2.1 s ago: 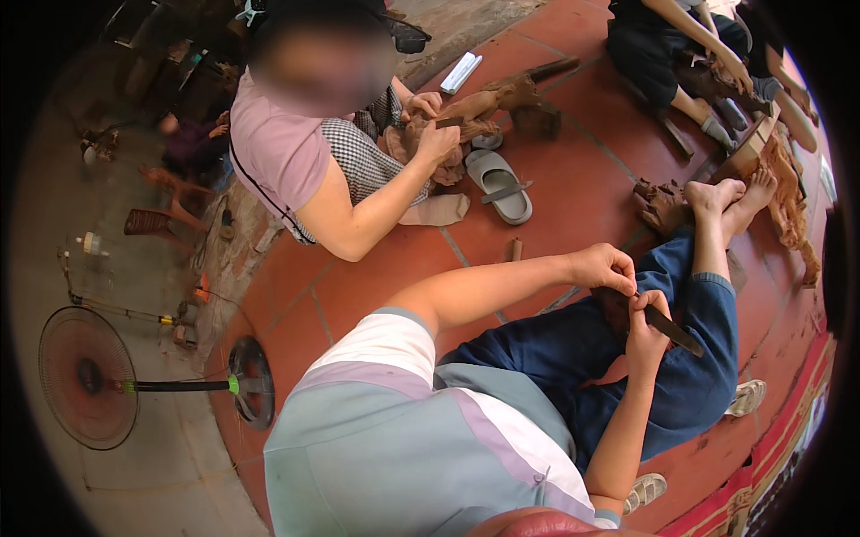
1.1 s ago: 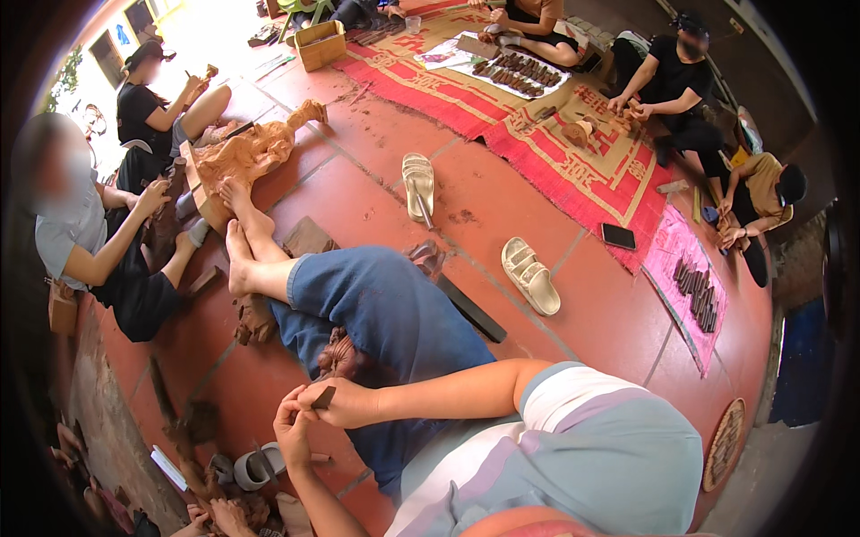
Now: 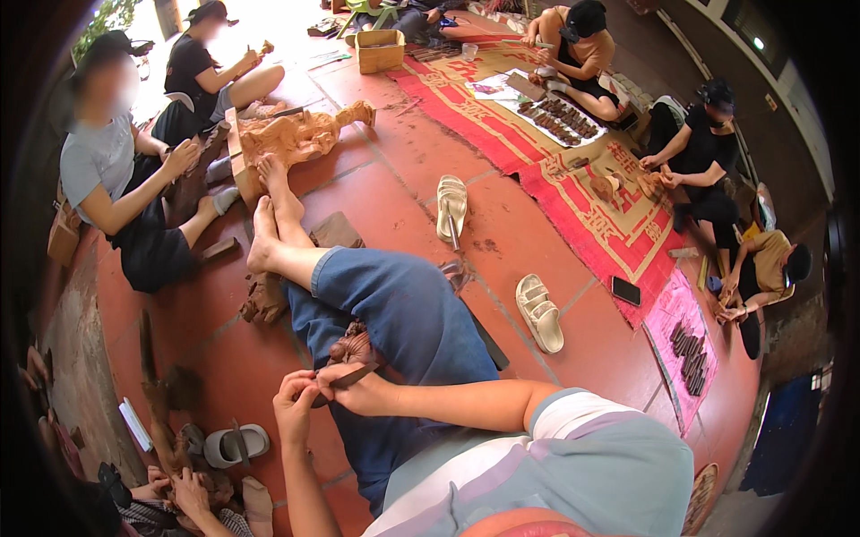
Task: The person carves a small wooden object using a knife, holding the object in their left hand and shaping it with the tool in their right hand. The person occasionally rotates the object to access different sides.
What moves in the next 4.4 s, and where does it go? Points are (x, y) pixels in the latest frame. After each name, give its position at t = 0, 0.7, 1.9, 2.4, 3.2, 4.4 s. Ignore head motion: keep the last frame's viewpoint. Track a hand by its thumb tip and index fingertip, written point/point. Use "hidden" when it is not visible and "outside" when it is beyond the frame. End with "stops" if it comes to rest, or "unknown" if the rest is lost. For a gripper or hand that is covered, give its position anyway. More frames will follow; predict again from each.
flat metal carving blade: (345, 380) (351, 373) (351, 382) (349, 367) (341, 356) (369, 402)
small reddish-brown wooden figurine: (349, 350) (349, 350) (349, 350) (349, 350) (349, 350) (342, 369)
left hand: (314, 387)/(315, 388) (318, 386)/(316, 383) (316, 387)/(314, 388) (316, 385)/(315, 386) (315, 378)/(312, 371) (342, 403)/(295, 372)
right hand: (328, 387)/(333, 392) (328, 386)/(334, 392) (325, 392)/(329, 396) (328, 385)/(331, 390) (321, 382)/(328, 385) (347, 406)/(340, 408)

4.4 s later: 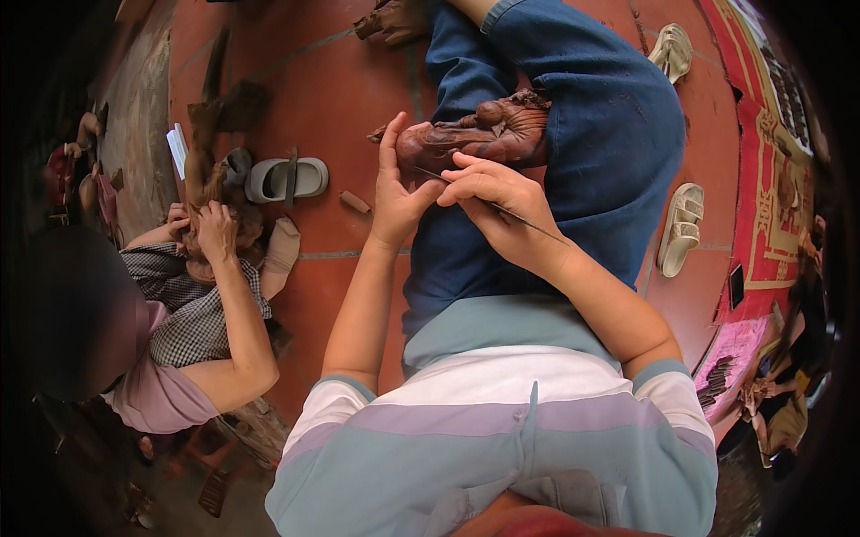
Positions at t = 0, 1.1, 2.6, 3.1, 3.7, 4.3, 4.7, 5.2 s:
flat metal carving blade: (497, 207) (523, 201) (529, 192) (527, 204) (546, 198) (549, 190) (547, 195) (524, 215)
left hand: (453, 184)/(404, 116) (448, 208)/(429, 173) (503, 235)/(450, 172) (509, 235)/(442, 174) (518, 237)/(465, 166) (519, 237)/(464, 163) (520, 238)/(469, 162) (512, 241)/(456, 171)
right hand: (463, 195)/(454, 194) (489, 190)/(491, 183) (474, 178)/(478, 174) (474, 181)/(476, 176) (487, 180)/(499, 178) (484, 174)/(490, 171) (488, 173)/(497, 172) (474, 188)/(485, 185)

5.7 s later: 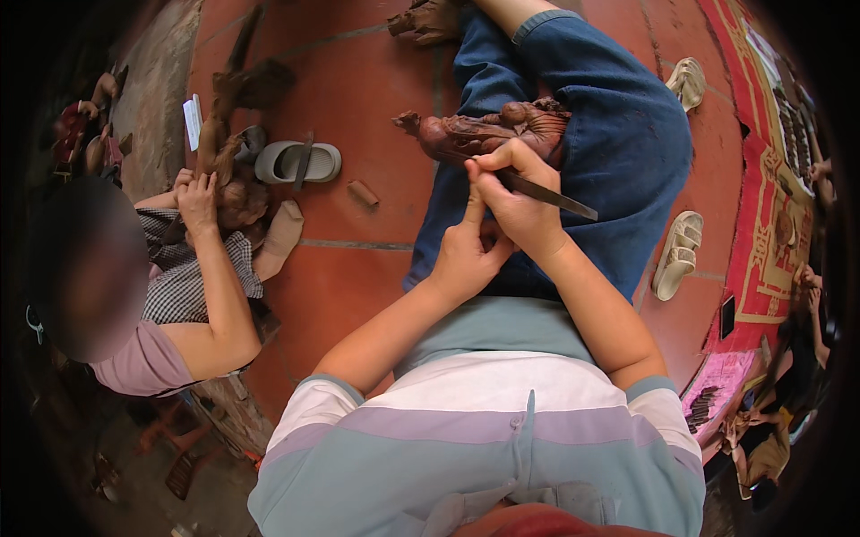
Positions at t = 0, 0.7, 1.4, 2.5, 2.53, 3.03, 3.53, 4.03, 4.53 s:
flat metal carving blade: (535, 191) (544, 183) (550, 177) (544, 176) (541, 176) (536, 179) (544, 185) (540, 189) (533, 186)
small reddish-brown wooden figurine: (484, 134) (484, 134) (484, 134) (484, 134) (484, 134) (501, 131) (503, 132) (502, 130) (496, 130)
left hand: (508, 239)/(464, 166) (516, 232)/(464, 160) (514, 231)/(471, 151) (503, 220)/(481, 149) (494, 214)/(479, 148) (469, 158)/(471, 131) (474, 156)/(471, 121) (466, 157)/(475, 120) (463, 159)/(467, 123)
right hand: (479, 169)/(491, 166) (486, 161)/(496, 158) (492, 156)/(499, 153) (496, 160)/(496, 167) (493, 161)/(494, 168) (484, 163)/(493, 175) stops

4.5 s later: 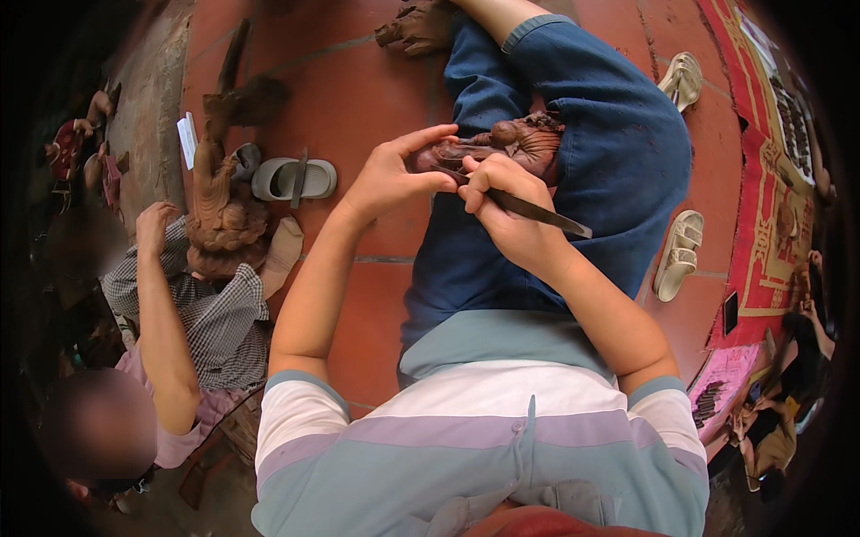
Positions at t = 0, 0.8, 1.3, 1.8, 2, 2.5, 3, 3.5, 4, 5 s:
flat metal carving blade: (524, 208) (524, 199) (527, 210) (522, 209) (521, 200) (520, 199) (520, 199) (564, 184) (554, 197) (507, 193)
left hand: (453, 181)/(457, 142) (458, 178)/(452, 142) (460, 175)/(453, 140) (451, 177)/(450, 141) (458, 172)/(452, 139) (451, 173)/(452, 139) (452, 171)/(450, 141) (394, 132)/(430, 130) (431, 166)/(430, 128) (452, 174)/(434, 141)
right hand: (473, 191)/(479, 197) (481, 188)/(479, 193) (478, 191)/(479, 196) (471, 192)/(473, 197) (478, 185)/(476, 191) (473, 186)/(472, 193) (469, 184)/(472, 191) (521, 179)/(524, 185) (503, 188)/(507, 194) (473, 185)/(474, 192)

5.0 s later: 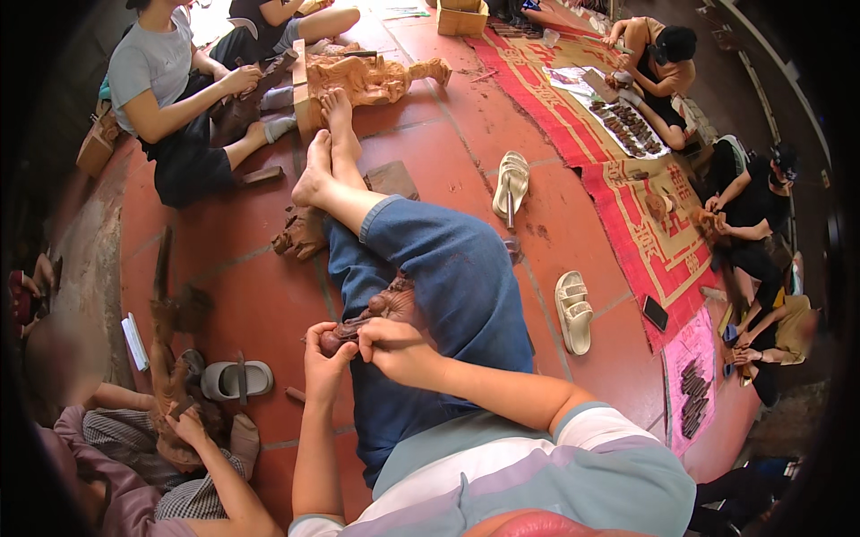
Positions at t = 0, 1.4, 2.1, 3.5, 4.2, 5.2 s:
flat metal carving blade: (392, 344) (386, 320) (383, 333) (390, 336) (385, 313) (376, 304)
right hand: (367, 347)/(369, 351) (358, 341)/(363, 347) (354, 341)/(357, 347) (361, 342)/(365, 346) (361, 331)/(367, 336) (349, 333)/(355, 335)

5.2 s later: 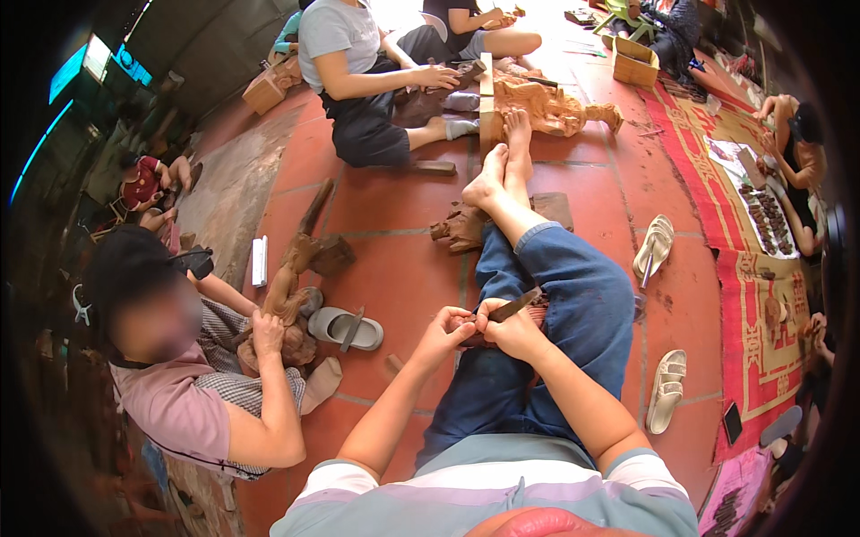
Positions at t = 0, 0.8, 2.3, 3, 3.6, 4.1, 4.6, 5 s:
flat metal carving blade: (509, 309) (552, 313) (499, 331) (505, 308) (511, 309) (514, 298) (513, 312) (504, 330)
small reddish-brown wooden figurine: (501, 322) (495, 326) (486, 320) stops
left hand: (472, 324)/(469, 316) (439, 310)/(457, 306) (430, 327)/(461, 316) (440, 317)/(452, 301) (466, 321)/(467, 321) (471, 318)/(470, 318) (467, 318)/(467, 320) (463, 321)/(464, 323)
right hand: (476, 324)/(480, 328) (527, 320)/(524, 321) (473, 328)/(471, 326) (474, 320)/(476, 319) (470, 323)/(476, 322) (477, 316)/(481, 317) (475, 320)/(478, 322) (472, 329)/(473, 330)

